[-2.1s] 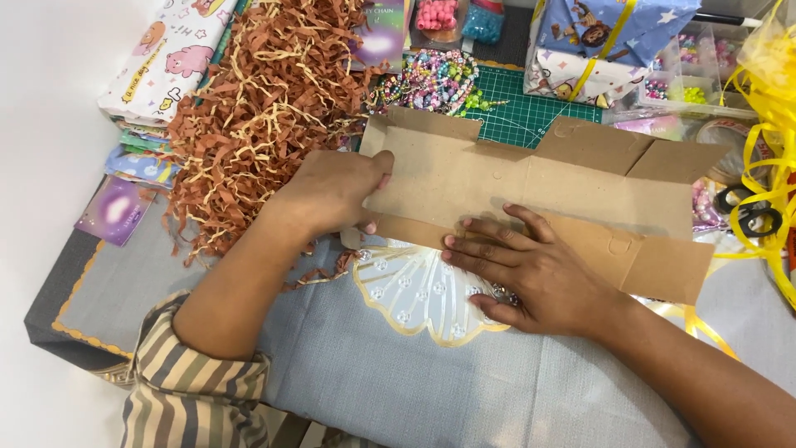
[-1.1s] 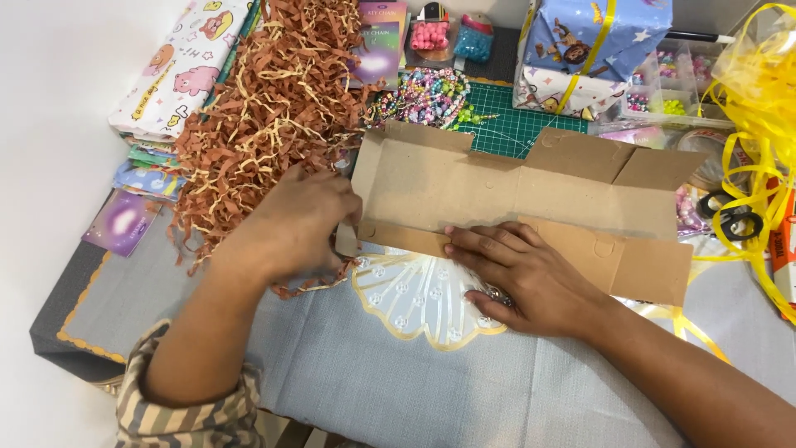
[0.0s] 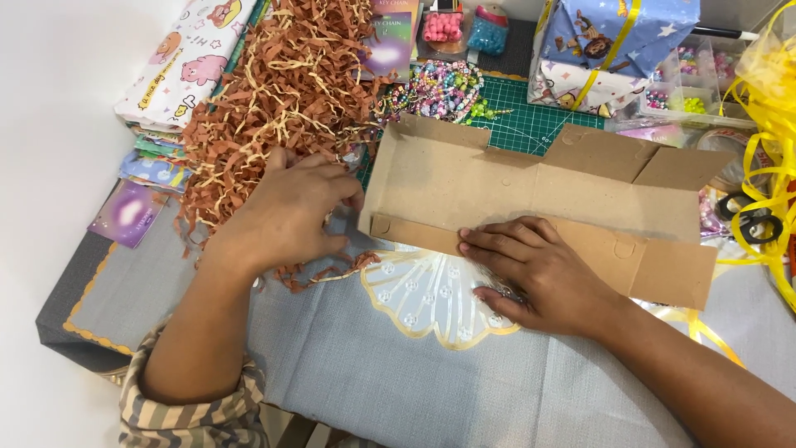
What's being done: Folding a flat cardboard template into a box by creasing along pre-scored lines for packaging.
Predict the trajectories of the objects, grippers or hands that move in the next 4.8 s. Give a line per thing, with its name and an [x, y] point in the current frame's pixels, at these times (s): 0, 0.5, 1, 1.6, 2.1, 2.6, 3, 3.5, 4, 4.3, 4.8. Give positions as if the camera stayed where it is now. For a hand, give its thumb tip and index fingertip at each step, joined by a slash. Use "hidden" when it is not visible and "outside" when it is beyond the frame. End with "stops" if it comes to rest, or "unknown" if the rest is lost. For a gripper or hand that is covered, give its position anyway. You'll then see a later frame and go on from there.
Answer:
brown cardboard box template: [535, 203] [535, 204] [536, 203] [536, 202] [536, 203] [536, 202] [533, 203] [533, 210] [538, 203] [535, 210] [551, 228]
left hand: [340, 250]/[357, 202] [303, 235]/[316, 148] [366, 229]/[361, 220] [359, 226]/[362, 202] [363, 228]/[375, 197] [377, 245]/[378, 240] [379, 263]/[362, 265] [403, 215]/[389, 205] [403, 264]/[406, 266] [341, 207]/[373, 165] [391, 240]/[396, 233]
right hand: [474, 291]/[461, 253] [475, 290]/[461, 253] [474, 292]/[462, 254] [474, 290]/[463, 255] [474, 290]/[464, 255] [475, 290]/[462, 254] [474, 293]/[460, 255] [530, 285]/[514, 252] [666, 287]/[673, 287] [728, 287]/[710, 283] [692, 291]/[685, 256]

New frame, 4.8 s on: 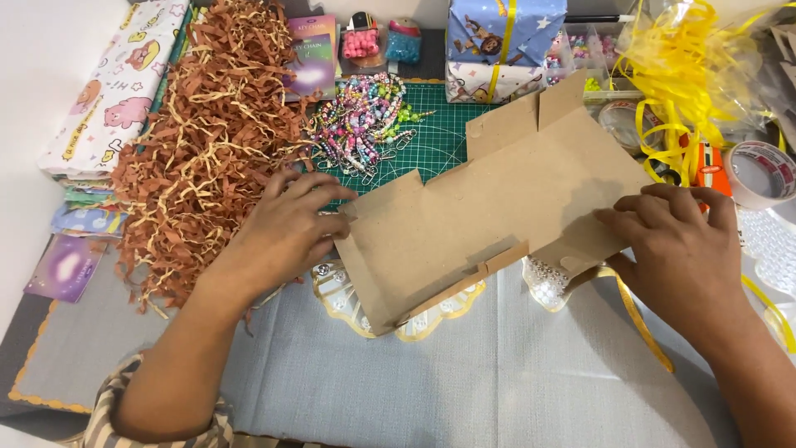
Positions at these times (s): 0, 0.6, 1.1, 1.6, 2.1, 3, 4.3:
brown cardboard box template: [483, 209] [477, 258] [466, 238] [462, 242] [460, 243] [453, 237] [451, 239]
left hand: [338, 245]/[342, 237] [447, 440]/[429, 433] [435, 412]/[473, 337] [432, 384]/[428, 317] [414, 434]/[391, 376] [418, 382]/[425, 350] [362, 437]/[389, 390]
right hand: [615, 245]/[603, 214] [584, 196]/[574, 185] [526, 345]/[498, 286] [532, 318]/[536, 313] outside/[515, 343] [493, 369]/[522, 346] [593, 415]/[548, 381]

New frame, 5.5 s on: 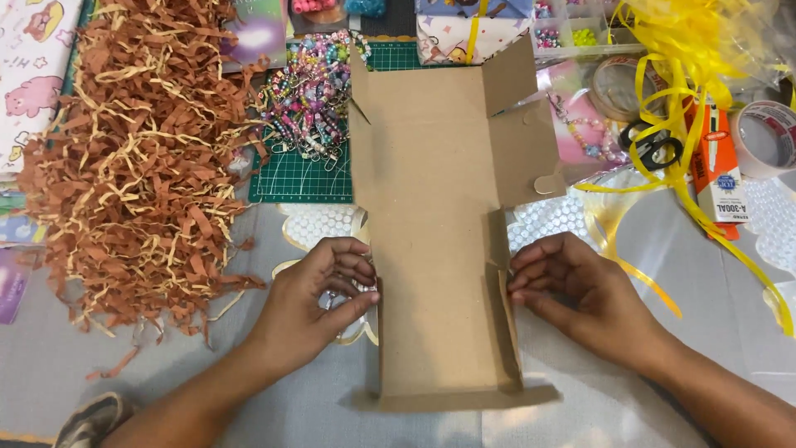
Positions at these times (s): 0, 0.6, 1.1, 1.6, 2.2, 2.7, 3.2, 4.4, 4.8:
brown cardboard box template: [433, 227] [435, 226] [434, 228] [441, 229] [422, 243] [478, 281] [481, 263] [426, 240] [415, 235]
left hand: [375, 299]/[366, 253] [397, 312]/[395, 248] [399, 343]/[407, 261] [366, 255]/[314, 209] [349, 177]/[364, 153] [509, 182]/[502, 190] [452, 244]/[483, 241] outside/[490, 396] [478, 419]/[489, 412]
right hand: [520, 298]/[521, 268] [496, 303]/[480, 259] [484, 318]/[474, 246] [558, 219]/[548, 181] [590, 374]/[564, 361] [661, 284]/[686, 205] [627, 254]/[637, 211] [628, 258]/[572, 220] [593, 269]/[553, 233]

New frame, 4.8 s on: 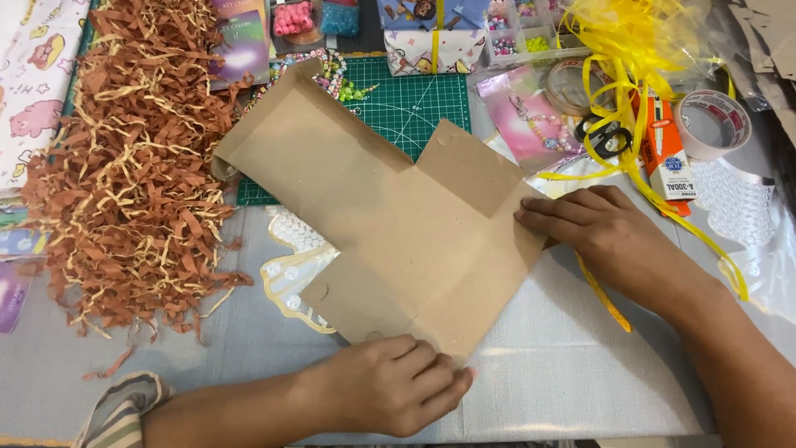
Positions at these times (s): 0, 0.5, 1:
left hand: [453, 381]/[464, 375] [380, 367]/[428, 301] [369, 339]/[360, 300]
right hand: [558, 246]/[519, 215] [531, 259]/[548, 178] [515, 245]/[498, 225]

